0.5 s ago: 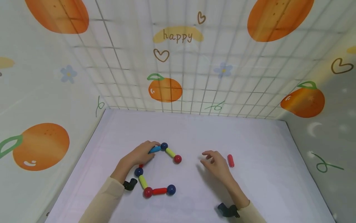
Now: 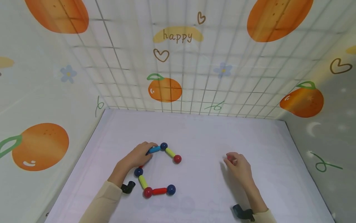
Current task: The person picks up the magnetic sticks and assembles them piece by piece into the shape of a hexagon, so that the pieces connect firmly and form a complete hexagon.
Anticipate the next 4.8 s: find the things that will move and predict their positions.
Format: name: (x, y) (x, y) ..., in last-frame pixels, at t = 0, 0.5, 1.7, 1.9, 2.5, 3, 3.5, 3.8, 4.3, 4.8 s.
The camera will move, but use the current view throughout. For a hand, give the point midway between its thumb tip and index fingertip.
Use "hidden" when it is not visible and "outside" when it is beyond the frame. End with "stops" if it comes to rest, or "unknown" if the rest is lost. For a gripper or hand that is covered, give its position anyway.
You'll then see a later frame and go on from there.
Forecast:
red magnetic stick: (231, 160) (231, 159) (206, 160) (200, 161) (185, 168) (180, 169) (180, 169) (179, 169) (189, 165) (205, 163)
chain of colorful magnetic sticks and balls: (157, 169) (157, 169) (157, 169) (157, 169) (157, 169) (157, 169) (157, 169) (157, 169) (167, 160) (183, 153)
left hand: (154, 150) (154, 149) (155, 149) (155, 149) (156, 157) (162, 170) (163, 193) (164, 191) (170, 181) (180, 173)
right hand: (224, 158) (230, 160) (205, 161) (199, 162) (184, 168) (179, 169) (178, 169) (178, 169) (188, 166) (202, 163)

